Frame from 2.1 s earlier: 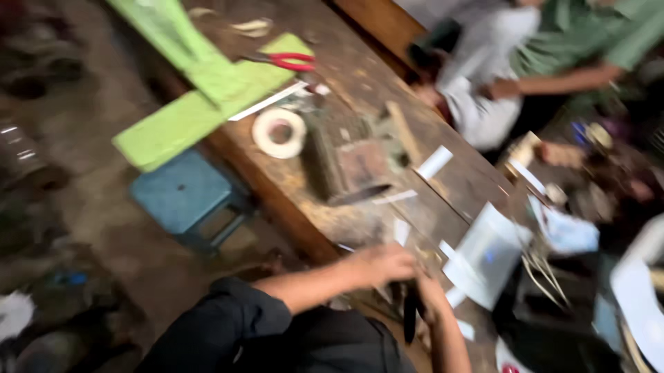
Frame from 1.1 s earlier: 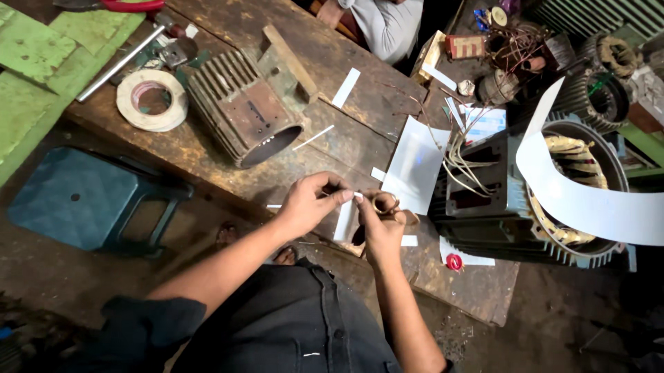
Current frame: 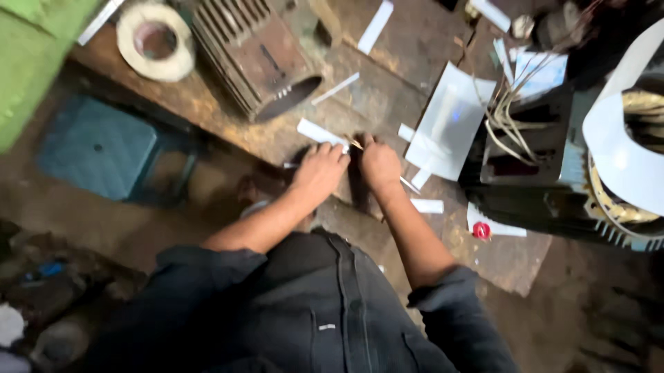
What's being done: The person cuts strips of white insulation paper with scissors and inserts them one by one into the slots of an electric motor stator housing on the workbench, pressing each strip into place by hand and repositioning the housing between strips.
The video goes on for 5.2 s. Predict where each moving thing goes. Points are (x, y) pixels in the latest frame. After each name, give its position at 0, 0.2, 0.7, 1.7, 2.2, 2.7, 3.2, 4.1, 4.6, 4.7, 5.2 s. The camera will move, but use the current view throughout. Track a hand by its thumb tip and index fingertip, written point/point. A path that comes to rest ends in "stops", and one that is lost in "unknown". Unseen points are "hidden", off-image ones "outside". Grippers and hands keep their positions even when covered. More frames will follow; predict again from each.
white insulation paper strip: (323, 136) (323, 130) (320, 160) hidden hidden (276, 121) hidden hidden hidden hidden hidden
white insulation paper strip: (407, 133) (407, 133) (407, 133) (407, 133) (407, 133) (407, 133) (407, 133) (367, 150) (340, 162) (337, 182) (360, 207)
left hand: (336, 167)/(339, 158) (342, 163)/(349, 155) (308, 151)/(307, 139) (214, 160)/(207, 152) (203, 142)/(196, 132) (199, 25)/(197, 31) (209, 27)/(208, 37) (216, 27)/(212, 16) (317, 174)/(314, 157) (347, 191)/(348, 171) (357, 206)/(360, 200)
right hand: (362, 147)/(363, 135) (369, 136)/(382, 132) (313, 168)/(323, 146) (270, 115)/(273, 117) (276, 127)/(277, 125) (277, 128)/(279, 126) (275, 126)/(283, 127) (418, 144)/(420, 125) (383, 162)/(385, 158) (358, 181)/(369, 169) (372, 224)/(378, 219)

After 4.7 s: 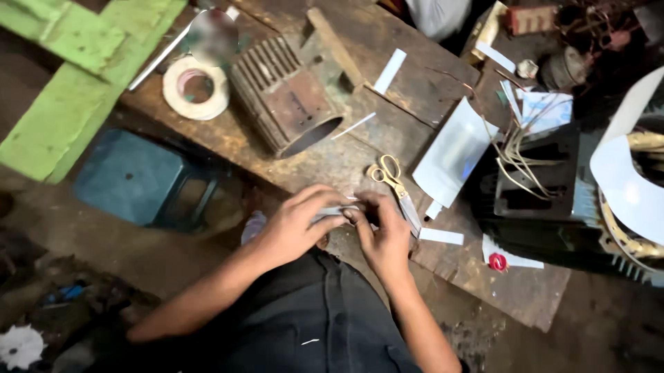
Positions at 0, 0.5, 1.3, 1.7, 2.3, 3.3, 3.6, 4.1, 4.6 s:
scissors with brass handles: (398, 191) (398, 191) (398, 191) (398, 191) (398, 191) (398, 191) (398, 191) (398, 191) (368, 205)
white insulation paper strip: (334, 211) (357, 236) (364, 235) (339, 222) (322, 222) (321, 227) (321, 215) (318, 169) (331, 173)
left hand: (338, 221)/(340, 201) (350, 236)/(353, 230) (354, 236)/(352, 226) (319, 235)/(329, 203) (302, 211)/(308, 206) (309, 217)/(311, 212) (319, 204)/(315, 202) (331, 200)/(338, 193) (333, 201)/(348, 184)
right hand: (352, 212)/(362, 200) (364, 255)/(369, 250) (362, 242)/(367, 238) (343, 224)/(347, 221) (310, 228)/(317, 222) (327, 241)/(337, 230) (338, 238)/(341, 236) (388, 200)/(396, 184) (359, 193)/(366, 188)

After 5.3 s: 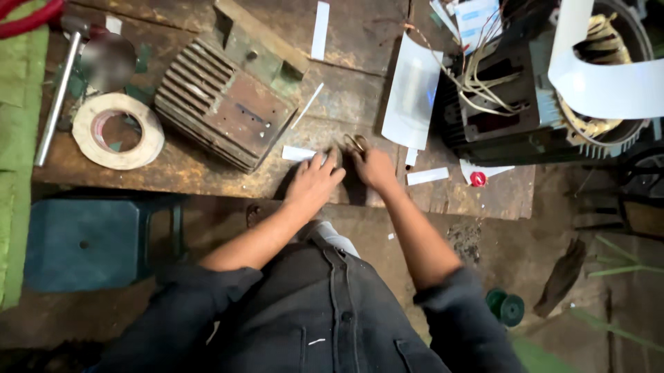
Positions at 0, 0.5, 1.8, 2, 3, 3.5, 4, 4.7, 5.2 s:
scissors with brass handles: (363, 155) (389, 176) (363, 172) (372, 177) (391, 156) stops
white insulation paper strip: (304, 154) (354, 168) (325, 155) (325, 153) (312, 180) (262, 152) (261, 153) (259, 155) (251, 154)
left hand: (326, 181)/(335, 170) (358, 213)/(350, 198) (336, 188)/(345, 168) (341, 185)/(341, 178) (300, 175)/(298, 168) (242, 200)/(238, 195) (232, 222)/(228, 216) (217, 225)/(212, 218) (177, 158)/(163, 158)
right hand: (348, 146)/(356, 142) (359, 168)/(363, 165) (354, 171)/(357, 160) (364, 169)/(361, 154) (314, 190)/(315, 169) (264, 154)/(262, 151) (256, 149)/(256, 152) (270, 164)/(267, 163) (257, 157)/(258, 162)

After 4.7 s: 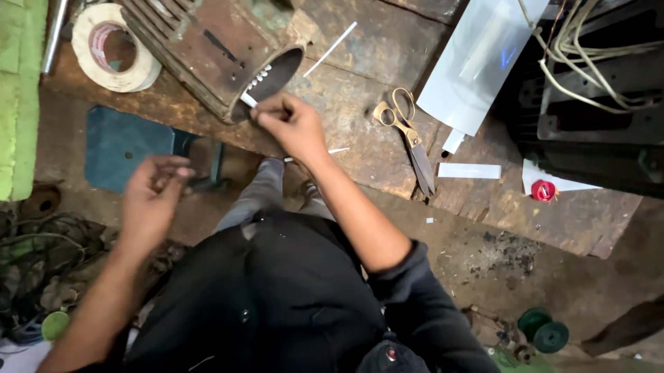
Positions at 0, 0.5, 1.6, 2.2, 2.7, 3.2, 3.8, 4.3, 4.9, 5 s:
white insulation paper strip: hidden hidden hidden hidden hidden (435, 114) (353, 141) (257, 148) (235, 169) (243, 162)
white insulation paper strip: hidden hidden hidden hidden hidden (452, 125) (427, 124) stops
left hand: (186, 172)/(184, 163) (129, 87)/(118, 84) outside/(140, 10) outside/(150, 8) outside (244, 144)/(238, 123) (302, 168)/(308, 139) (245, 147)/(248, 132) (237, 162)/(239, 155) (241, 161)/(244, 154)
right hand: (260, 114)/(259, 113) (247, 103)/(250, 109) (239, 107)/(252, 101) (453, 71)/(482, 51) (468, 78)/(474, 74) (479, 117)/(488, 115) (379, 147)/(394, 118) (264, 164)/(269, 150) (228, 181)/(237, 177) (237, 172)/(251, 174)

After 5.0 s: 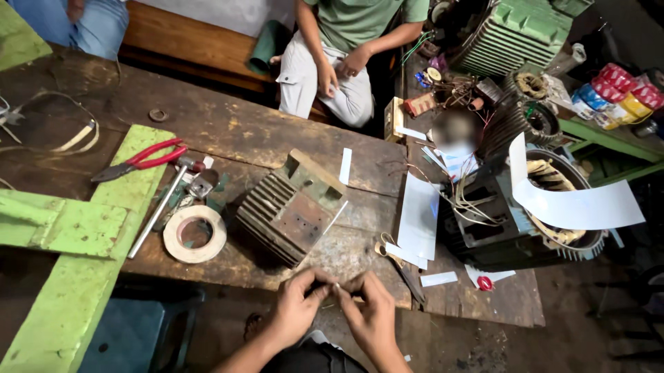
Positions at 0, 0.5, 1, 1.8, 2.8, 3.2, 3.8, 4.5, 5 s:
scissors with brass handles: (398, 263) (398, 263) (398, 263) (398, 263) (398, 263) (398, 263) (389, 258) (384, 272) (379, 271)
white insulation paper strip: (336, 287) (340, 298) (325, 299) (331, 298) (339, 297) (364, 292) (323, 254) (336, 258) (335, 257)
left hand: (331, 288)/(333, 283) (334, 293)/(330, 284) (325, 307)/(321, 279) (325, 293)/(327, 285) (337, 297)/(333, 293) (361, 293)/(356, 287) (352, 269)/(353, 265) (351, 285)/(354, 268) (350, 286)/(352, 271)
right hand: (338, 292)/(346, 292) (345, 302)/(348, 295) (338, 302)/(341, 292) (336, 312)/(339, 300) (348, 302)/(352, 297) (368, 299)/(365, 295) (388, 260)/(397, 241) (362, 269)/(365, 259) (361, 269)/(365, 259)

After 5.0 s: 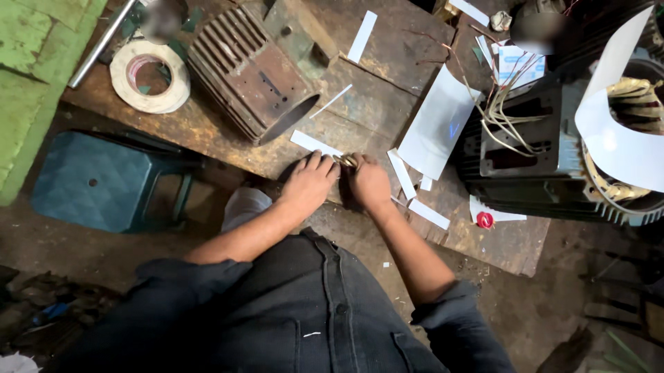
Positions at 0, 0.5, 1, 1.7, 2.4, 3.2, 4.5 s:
scissors with brass handles: (363, 173) (373, 164) (385, 177) (357, 164) (353, 168) (382, 169) (385, 170)
white insulation paper strip: (315, 145) (301, 150) (347, 185) (299, 153) (306, 152) hidden hidden
left hand: (325, 181)/(332, 165) (333, 166)/(348, 156) (351, 169)/(343, 153) (328, 175)/(330, 168) (318, 186)/(327, 166) (328, 163)/(335, 153) (231, 178)/(224, 167)
right hand: (344, 166)/(352, 157) (361, 150)/(368, 144) (361, 169)/(368, 165) (348, 163)/(358, 157) (342, 167)/(342, 157) (374, 167)/(390, 152) (296, 113)/(304, 102)

